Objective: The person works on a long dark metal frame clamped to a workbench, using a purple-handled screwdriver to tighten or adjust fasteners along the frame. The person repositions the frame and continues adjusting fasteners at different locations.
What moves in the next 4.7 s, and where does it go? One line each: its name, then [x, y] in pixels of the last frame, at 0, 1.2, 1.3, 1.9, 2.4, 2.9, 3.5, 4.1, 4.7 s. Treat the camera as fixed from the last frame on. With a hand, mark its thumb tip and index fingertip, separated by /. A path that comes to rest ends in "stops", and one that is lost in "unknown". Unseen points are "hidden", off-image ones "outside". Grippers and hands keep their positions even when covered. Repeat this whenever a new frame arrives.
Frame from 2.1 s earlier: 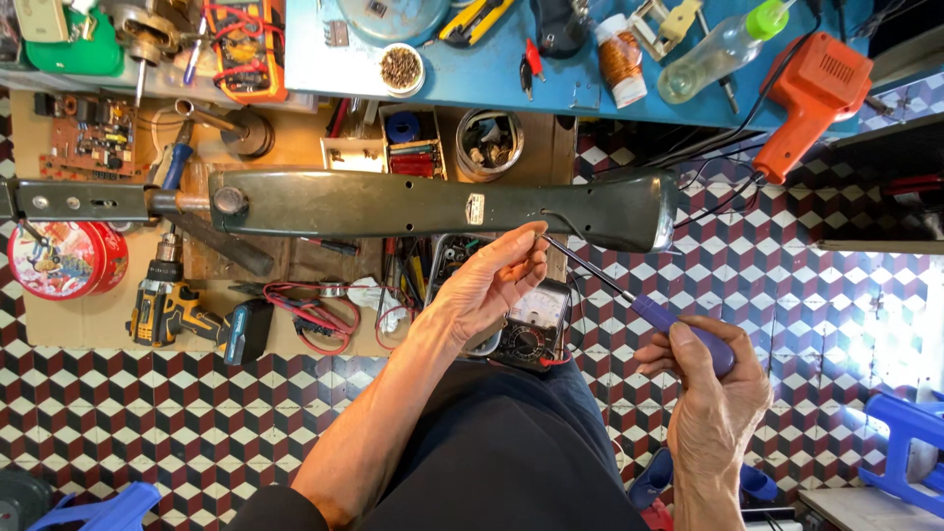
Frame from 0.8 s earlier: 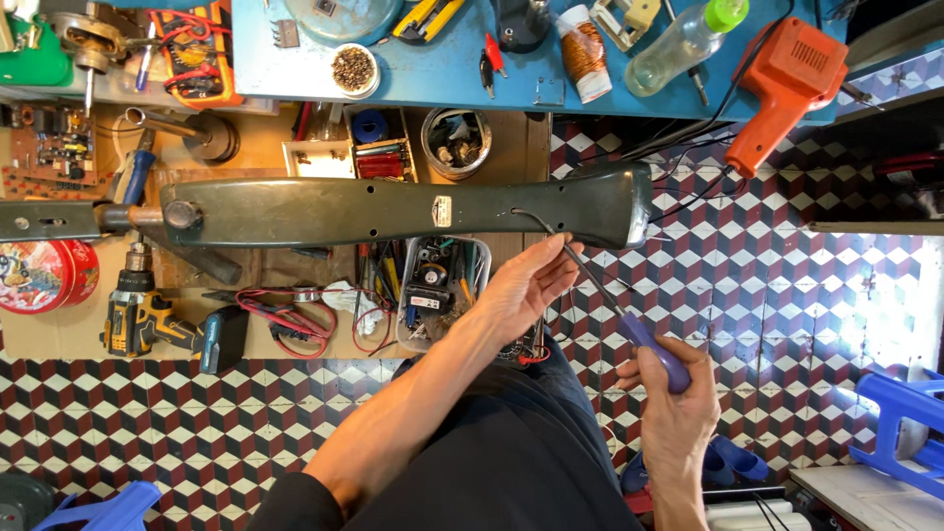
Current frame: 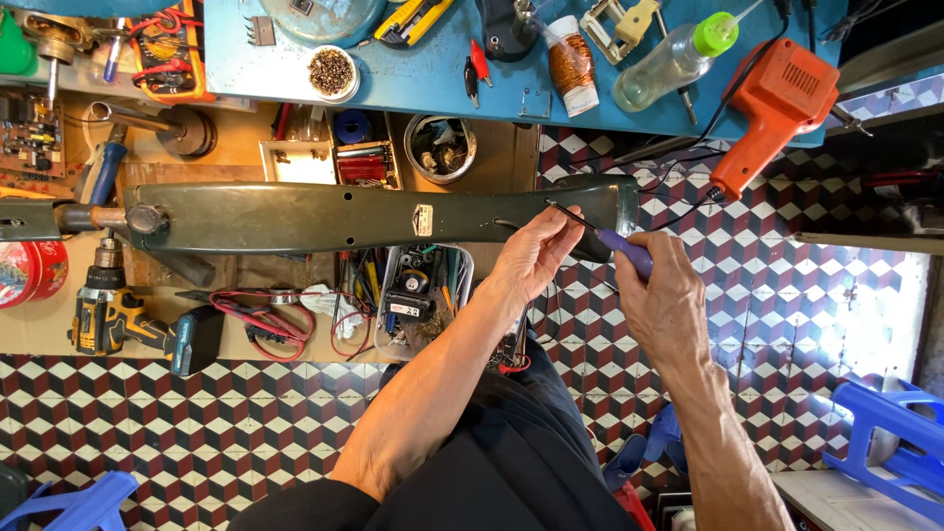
purple-handled screwdriver: [612, 240] [594, 212] [597, 214] [628, 300] [580, 343] [369, 325] [391, 300] [428, 265] [428, 265]
long dark green metal frame: [327, 215] [327, 215] [327, 215] [327, 215] [327, 215] [327, 215] [327, 215] [334, 210] [313, 236]
left hand: [560, 215]/[570, 208] [553, 209]/[564, 206] [554, 209]/[565, 205] [546, 232]/[565, 235] [487, 268]/[501, 273] [298, 293]/[304, 288] [295, 276]/[296, 267] [217, 228]/[235, 213] [185, 264]/[219, 237]
right hand: [619, 252]/[633, 240] [603, 225]/[618, 208] [607, 229]/[621, 217] [638, 329]/[650, 317] [589, 350]/[595, 327] [406, 319]/[403, 298] [426, 301]/[430, 283] [534, 211]/[520, 214] [579, 206]/[554, 186]

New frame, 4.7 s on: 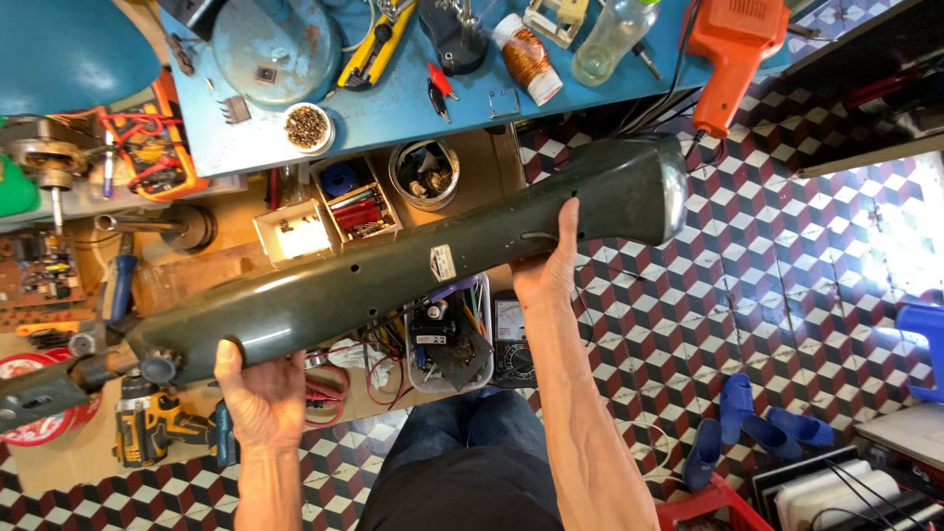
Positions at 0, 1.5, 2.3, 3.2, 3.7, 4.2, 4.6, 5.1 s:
long dark green metal frame: [336, 295] [433, 494] [320, 450] [364, 404] [374, 409] [383, 406] [387, 399] [391, 386]
left hand: [226, 347]/[252, 317] [455, 520]/[417, 410] [382, 432]/[365, 394] [423, 361]/[425, 371] [447, 326]/[460, 362] [464, 332]/[466, 357] [474, 364]/[457, 345] [482, 422]/[463, 333]
right hand: [577, 209]/[549, 198] [629, 361]/[621, 348] [613, 331]/[575, 258] [546, 270]/[532, 252] [564, 296]/[546, 271] [573, 307]/[558, 284] [574, 306]/[565, 287] [563, 304]/[560, 290]

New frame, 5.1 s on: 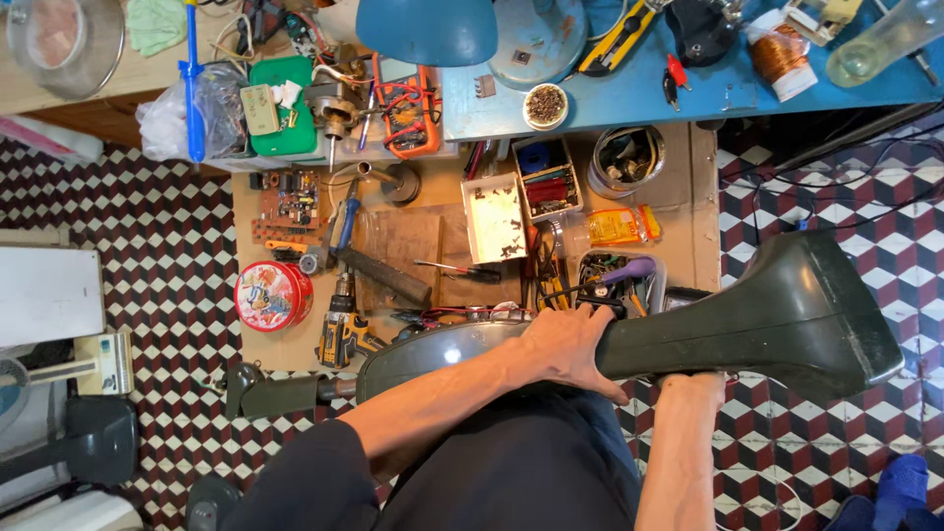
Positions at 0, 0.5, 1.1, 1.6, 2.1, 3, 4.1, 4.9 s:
long dark green metal frame: [524, 358] [515, 344] [502, 267] [508, 263] [518, 261] [498, 267] [493, 241] [555, 243]
left hand: [620, 404]/[604, 319] [612, 352]/[590, 294] [623, 269]/[609, 242] [630, 245]/[616, 234] [635, 240]/[595, 218] [496, 349]/[513, 335] [422, 312]/[434, 312] [465, 324]/[476, 322]
right hand: [708, 313]/[705, 299] [708, 320]/[712, 310] [758, 339]/[747, 343] [762, 362]/[733, 358] [729, 368]/[710, 355] [528, 338]/[520, 331] [411, 273]/[389, 249] [663, 316]/[660, 290]

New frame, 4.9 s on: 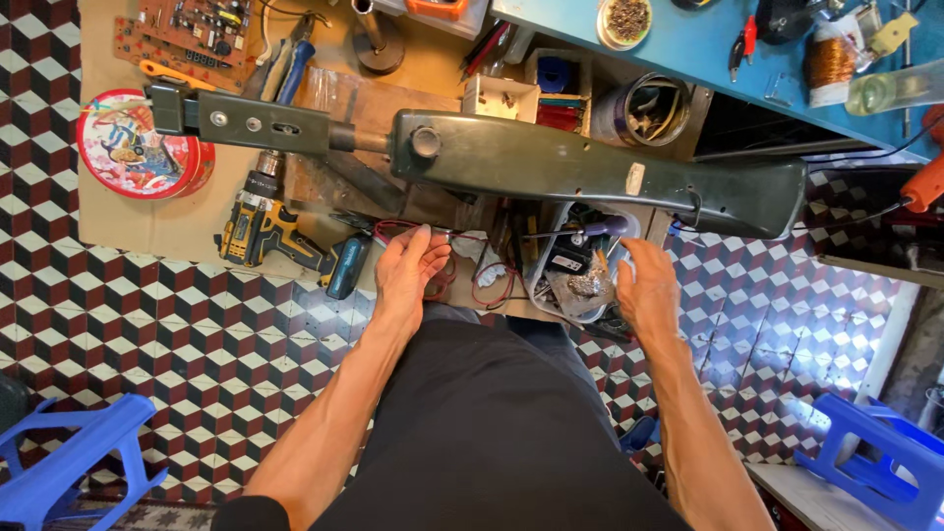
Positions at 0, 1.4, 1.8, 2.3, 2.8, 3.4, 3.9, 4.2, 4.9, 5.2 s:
purple-handled screwdriver: [583, 230] [757, 292] [778, 290] [835, 264] [849, 211] [829, 188] [802, 175] [805, 171] [819, 165] [842, 165]
left hand: [423, 231]/[428, 231] [656, 221]/[664, 221] [686, 216]/[693, 215] [736, 196]/[745, 195] [719, 185]/[736, 182] [721, 182]/[738, 178] [733, 183]/[743, 181] [685, 222]/[696, 149] [663, 209]/[682, 149] [670, 210]/[687, 148]
right hand: [622, 264]/[626, 239] [782, 316]/[772, 288] [797, 315]/[796, 286] [849, 280]/[851, 267] [862, 224]/[860, 207] [843, 199]/[840, 179] [818, 178]/[809, 165] [815, 179]/[818, 150] [830, 164]/[841, 137] [849, 165]/[854, 140]

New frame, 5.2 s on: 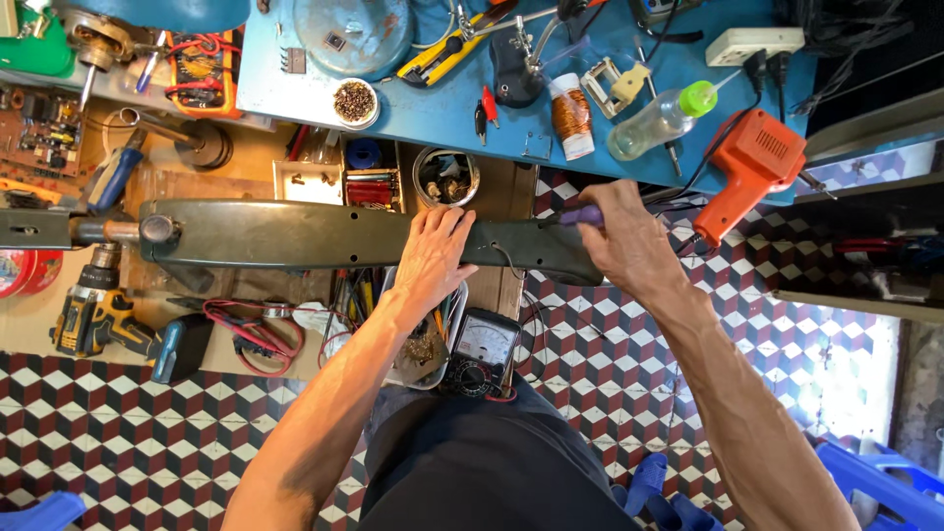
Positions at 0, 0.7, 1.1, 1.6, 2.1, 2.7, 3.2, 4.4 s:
purple-handled screwdriver: [578, 217] [576, 216] [587, 219] [575, 220] [560, 213] [567, 217] [586, 224] [567, 229]
left hand: [474, 269]/[470, 210] [554, 232]/[548, 223] [560, 230]/[548, 224] [559, 231]/[545, 226] [501, 271]/[503, 224] [498, 269]/[502, 223] [503, 241]/[505, 226] [492, 269]/[498, 229]
right hand: [570, 217]/[578, 192] [559, 228]/[584, 190] [577, 225]/[612, 220] [568, 226]/[598, 209] [575, 233]/[577, 203] [572, 228]/[586, 208] [581, 230]/[599, 222] [571, 246]/[583, 227]

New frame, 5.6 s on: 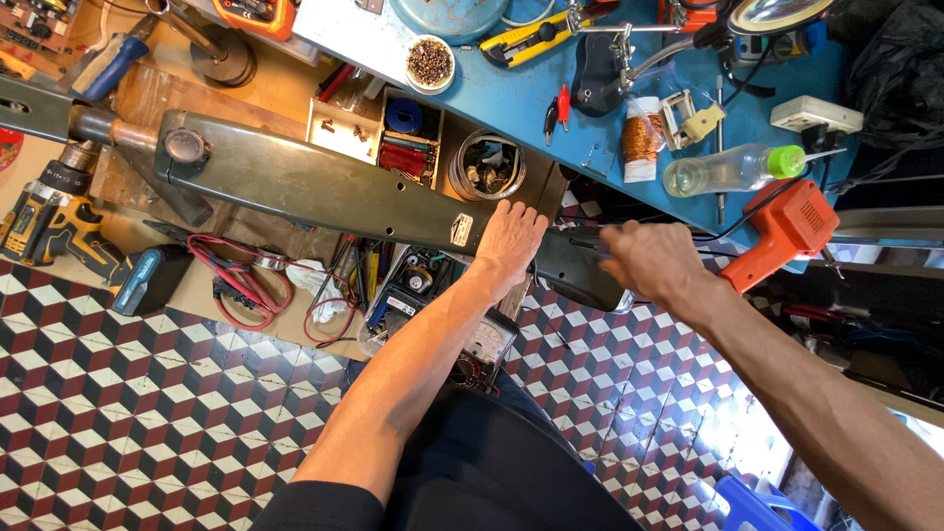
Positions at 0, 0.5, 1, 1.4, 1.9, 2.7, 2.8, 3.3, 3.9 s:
purple-handled screwdriver: [605, 245] [604, 244] [601, 245] [603, 245] [606, 246] [609, 234] [603, 235] [675, 283] [660, 387]
left hand: [514, 267]/[532, 229] [515, 265]/[532, 228] [513, 270]/[531, 228] [515, 270]/[532, 227] [520, 267]/[535, 229] [243, 224]/[238, 222] [243, 216]/[242, 217] [277, 262]/[270, 261] [544, 299]/[556, 310]
right hand: [606, 259]/[617, 242] [606, 260]/[612, 241] [594, 259]/[609, 251] [592, 259]/[608, 250] [598, 255]/[617, 254] [618, 244]/[637, 231] [613, 242]/[641, 233] [698, 287]/[714, 293] [698, 405]/[697, 400]

